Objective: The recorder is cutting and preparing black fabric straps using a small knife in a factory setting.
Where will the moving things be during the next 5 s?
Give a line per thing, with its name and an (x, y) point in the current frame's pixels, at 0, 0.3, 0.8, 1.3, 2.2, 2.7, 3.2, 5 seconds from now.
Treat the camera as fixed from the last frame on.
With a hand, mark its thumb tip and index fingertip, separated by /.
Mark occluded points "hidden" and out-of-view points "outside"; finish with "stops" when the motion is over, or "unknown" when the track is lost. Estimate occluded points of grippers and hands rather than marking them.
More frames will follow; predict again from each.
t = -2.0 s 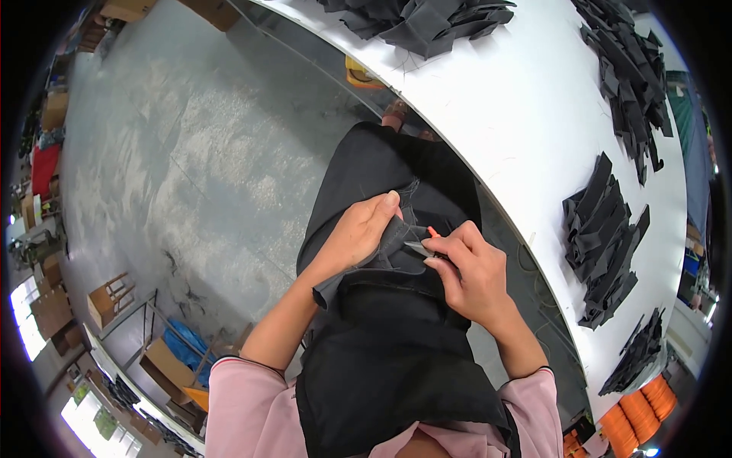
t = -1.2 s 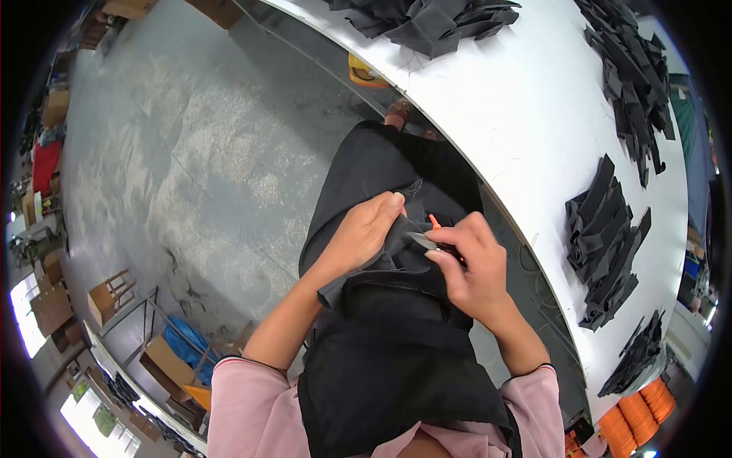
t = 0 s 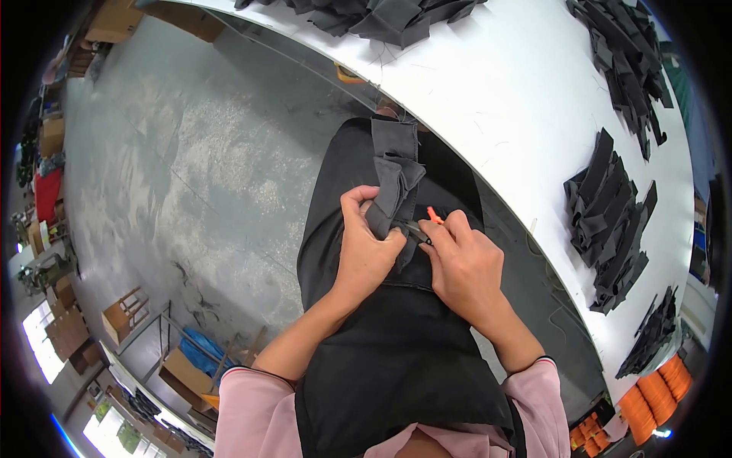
black fabric strap: (396, 192) (392, 189) (371, 181) (370, 185) (362, 181) (355, 191) (354, 193) (264, 265)
thread snips with orange loop: (426, 238) (440, 239) (413, 235) (402, 259) (395, 230) (421, 242) (413, 234) (333, 244)
left hand: (399, 228)/(375, 192) (396, 226)/(373, 189) (367, 186)/(371, 176) (345, 175)/(380, 167) (348, 200)/(363, 177) (335, 201)/(353, 188) (332, 202)/(357, 188) (262, 282)/(277, 261)
right hand: (430, 246)/(427, 223) (436, 247)/(437, 229) (399, 240)/(410, 221) (395, 261)/(401, 244) (396, 234)/(396, 216) (410, 247)/(415, 232) (410, 236)/(414, 223) (311, 259)/(328, 246)

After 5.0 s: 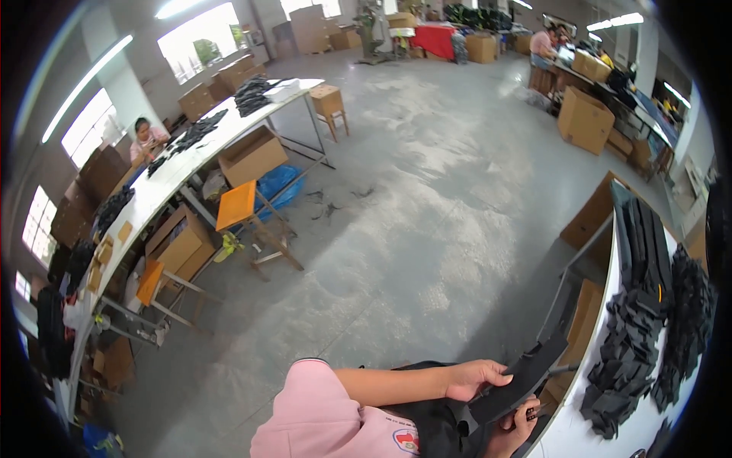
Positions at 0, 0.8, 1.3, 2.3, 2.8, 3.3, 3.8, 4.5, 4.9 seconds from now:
black fabric strap: (522, 380) (504, 363) (506, 359) (500, 361) (500, 357) (497, 359) (494, 368) (502, 393) (499, 391)
thread snips with orange loop: (531, 414) (522, 392) (519, 392) (511, 394) (507, 391) (506, 391) (501, 401) (503, 423) (501, 422)
left hand: (511, 378)/(520, 386) (497, 370)/(507, 362) (497, 367)/(510, 362) (494, 356)/(505, 361) (492, 355)/(503, 362) (490, 355)/(501, 362) (488, 364)/(495, 369) (498, 386)/(502, 387) (496, 383)/(499, 384)
right hand: (522, 405)/(523, 410) (514, 381)/(508, 391) (517, 377)/(505, 394) (497, 383)/(501, 386) (497, 380)/(497, 387) (495, 381)/(500, 387) (488, 394)/(499, 396) (499, 411)/(492, 418) (500, 409)/(491, 415)

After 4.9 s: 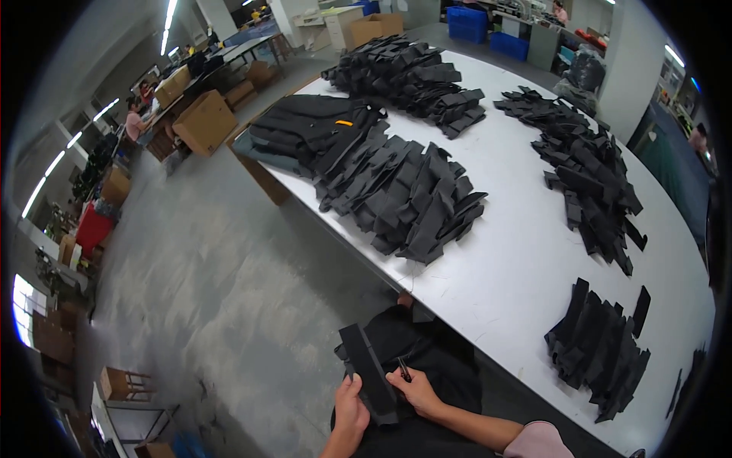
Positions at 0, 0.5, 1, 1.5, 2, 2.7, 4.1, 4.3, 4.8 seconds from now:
black fabric strap: (368, 372) (369, 372) (369, 373) (371, 384) (360, 376) (357, 378) stops
thread snips with orange loop: (405, 371) (425, 357) (479, 276) (438, 206) (390, 346) (400, 333) hidden hidden (424, 331)
left hand: (357, 375)/(363, 367) (358, 378)/(366, 370) (358, 379)/(366, 371) (362, 388)/(369, 384) (347, 379)/(356, 374) (344, 382)/(352, 375) stops
right hand: (388, 375)/(393, 382) (410, 357)/(406, 367) (470, 265)/(457, 264) (436, 176)/(421, 175) (373, 348)/(367, 351) (382, 331)/(375, 330) (437, 284)/(436, 275) (430, 291)/(430, 283) (413, 317)/(411, 307)

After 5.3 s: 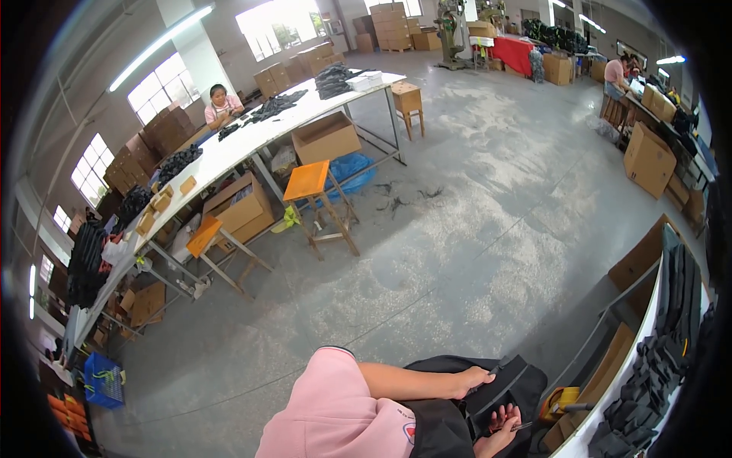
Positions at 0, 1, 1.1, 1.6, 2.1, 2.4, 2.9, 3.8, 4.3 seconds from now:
black fabric strap: (496, 387) (497, 386) (497, 386) (512, 380) (558, 413) (554, 435) (522, 427) (521, 433) (524, 444)
thread snips with orange loop: (516, 427) (513, 420) (514, 419) (506, 423) (540, 457) outside outside outside outside
left hand: (496, 375)/(500, 383) (498, 377)/(502, 385) (499, 376)/(503, 384) (511, 374)/(512, 379) (564, 402)/(561, 412) (560, 425)/(558, 433) (532, 418)/(531, 427) (530, 424)/(528, 432) (533, 439)/(530, 443)
right hand: (521, 415)/(515, 405) (518, 407)/(512, 399) (517, 406)/(511, 398) (524, 407)/(520, 399) (548, 443)/(553, 439) (512, 453)/outside (453, 445)/(453, 449) outside outside

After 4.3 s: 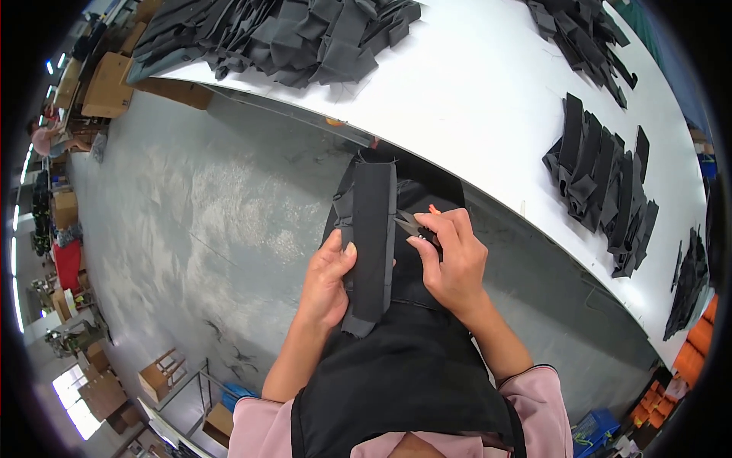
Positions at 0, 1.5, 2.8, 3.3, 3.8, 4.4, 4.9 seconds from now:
black fabric strap: (372, 244) (381, 250) (335, 235) (339, 240) (346, 239) stops
thread snips with orange loop: (420, 231) (416, 236) (395, 249) (353, 282) (364, 282) (356, 286) (348, 280)
left hand: (356, 242)/(368, 225) (366, 247)/(376, 233) (332, 233)/(332, 241) (348, 240)/(351, 248) (352, 240)/(355, 251) (355, 239)/(364, 244) (350, 235)/(356, 248)
right hand: (415, 236)/(422, 217) (419, 246)/(419, 225) (374, 260)/(378, 239) (359, 286)/(353, 271) (369, 287)/(361, 270) (367, 291)/(357, 278) (356, 284)/(349, 268)

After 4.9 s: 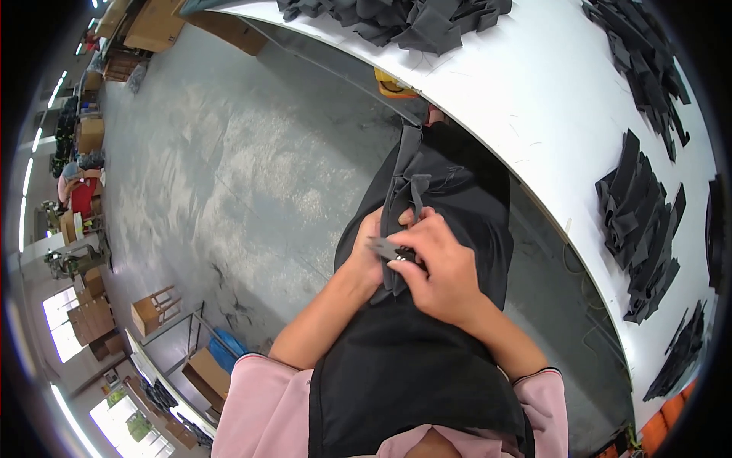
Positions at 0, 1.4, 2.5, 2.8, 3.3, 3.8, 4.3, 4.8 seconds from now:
black fabric strap: (399, 208) (400, 204) (417, 207) (427, 216) (427, 211) (415, 217) (341, 228) (325, 230)
thread snips with orange loop: (396, 252) (440, 209) (478, 172) (471, 181) (468, 175) (450, 167) outside (345, 179)
left hand: (403, 205)/(406, 220) (380, 180)/(409, 179) (430, 239)/(405, 174) (427, 236)/(413, 221) (443, 231)/(436, 200) (427, 249)/(432, 216) (340, 211)/(336, 189) (305, 212)/(303, 186)
right hand: (403, 259)/(402, 239) (413, 208)/(424, 192) (455, 171)/(464, 169) (445, 184)/(454, 195) (444, 179)/(449, 173) (425, 172)/(425, 176) outside (328, 198)/(309, 173)

